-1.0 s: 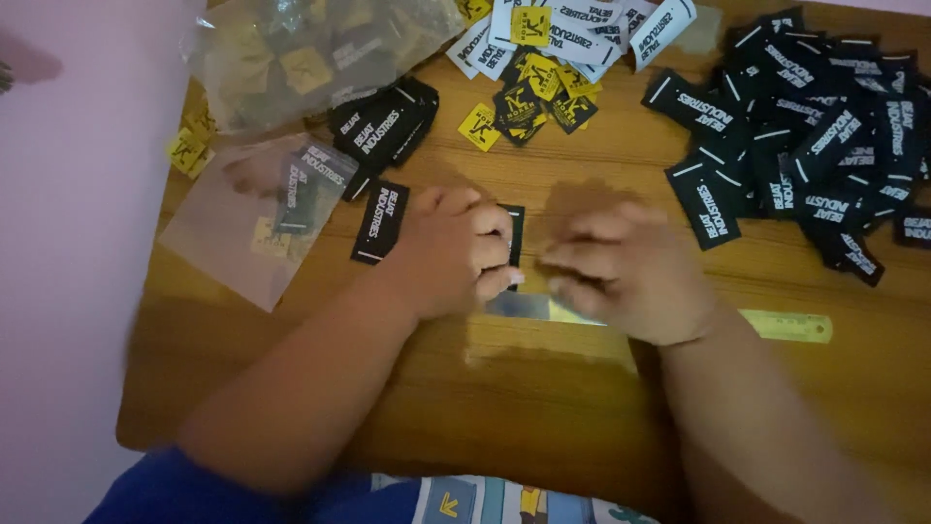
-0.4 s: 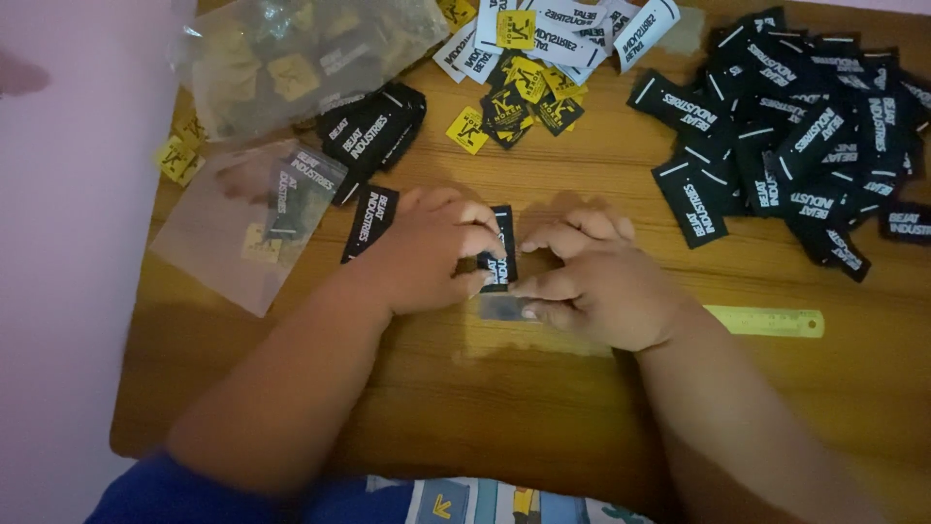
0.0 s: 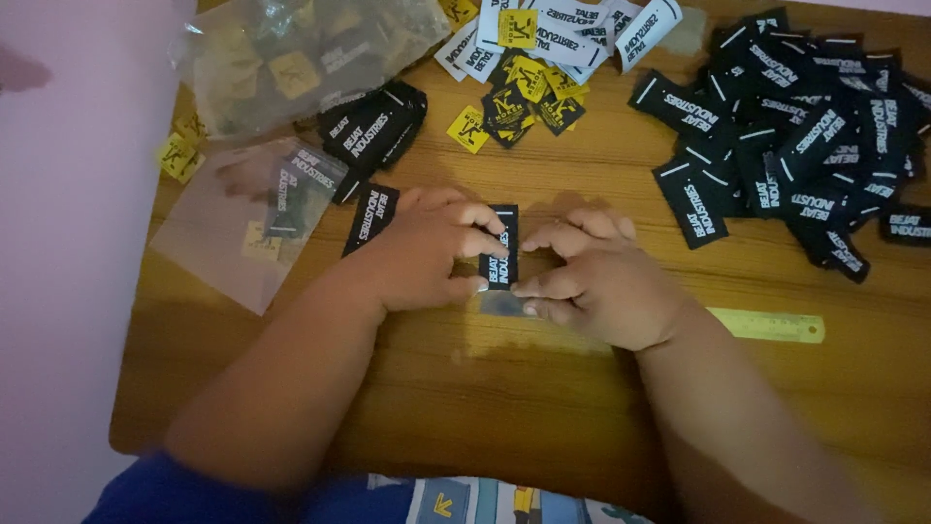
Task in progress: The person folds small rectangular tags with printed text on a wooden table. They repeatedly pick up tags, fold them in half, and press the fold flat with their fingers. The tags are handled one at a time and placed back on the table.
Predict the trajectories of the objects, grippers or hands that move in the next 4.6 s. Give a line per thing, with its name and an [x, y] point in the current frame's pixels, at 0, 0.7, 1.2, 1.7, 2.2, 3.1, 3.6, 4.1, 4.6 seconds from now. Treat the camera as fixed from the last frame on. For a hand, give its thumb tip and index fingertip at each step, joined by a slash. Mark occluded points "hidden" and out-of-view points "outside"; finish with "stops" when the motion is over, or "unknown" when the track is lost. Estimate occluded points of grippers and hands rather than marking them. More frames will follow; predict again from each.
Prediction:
black tag with white text: [499, 247] [500, 247] [500, 237] [525, 257] [524, 270] [525, 278] [541, 245] [526, 234] [522, 230]
left hand: [486, 286]/[499, 255] [483, 284]/[501, 259] [491, 274]/[507, 247] [493, 260]/[498, 252] [489, 274]/[490, 267] [492, 292]/[492, 268] [495, 286]/[505, 255] [502, 279]/[510, 233] [494, 255]/[504, 228]
right hand: [528, 310]/[525, 294] [527, 309]/[520, 291] [528, 280]/[536, 252] [537, 282]/[547, 278] [534, 294]/[552, 288] [541, 291]/[546, 279] [573, 247]/[582, 235] [535, 297]/[527, 271] [534, 292]/[527, 254]

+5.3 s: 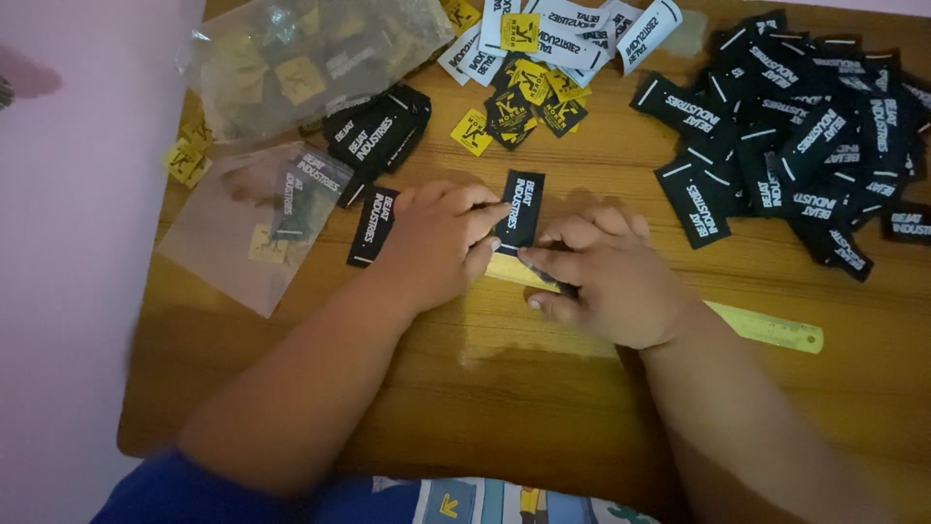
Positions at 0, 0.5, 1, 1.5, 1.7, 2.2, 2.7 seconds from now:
black tag with white text: [519, 213] [519, 218] [525, 239] [538, 278] [537, 284] [530, 273] [512, 255]
metal ruler: [652, 301] [654, 303] [674, 317] stops
left hand: [492, 244]/[502, 212] [493, 250]/[501, 216] [509, 273]/[518, 204] [529, 272]/[529, 265] [533, 269]/[528, 269] [508, 244]/[512, 243] [506, 253]/[511, 196]
right hand: [535, 301]/[529, 259] [532, 299]/[527, 264] [544, 266]/[536, 238] [534, 266]/[540, 258] [531, 273]/[536, 265] [537, 259]/[536, 260] [543, 260]/[563, 272]

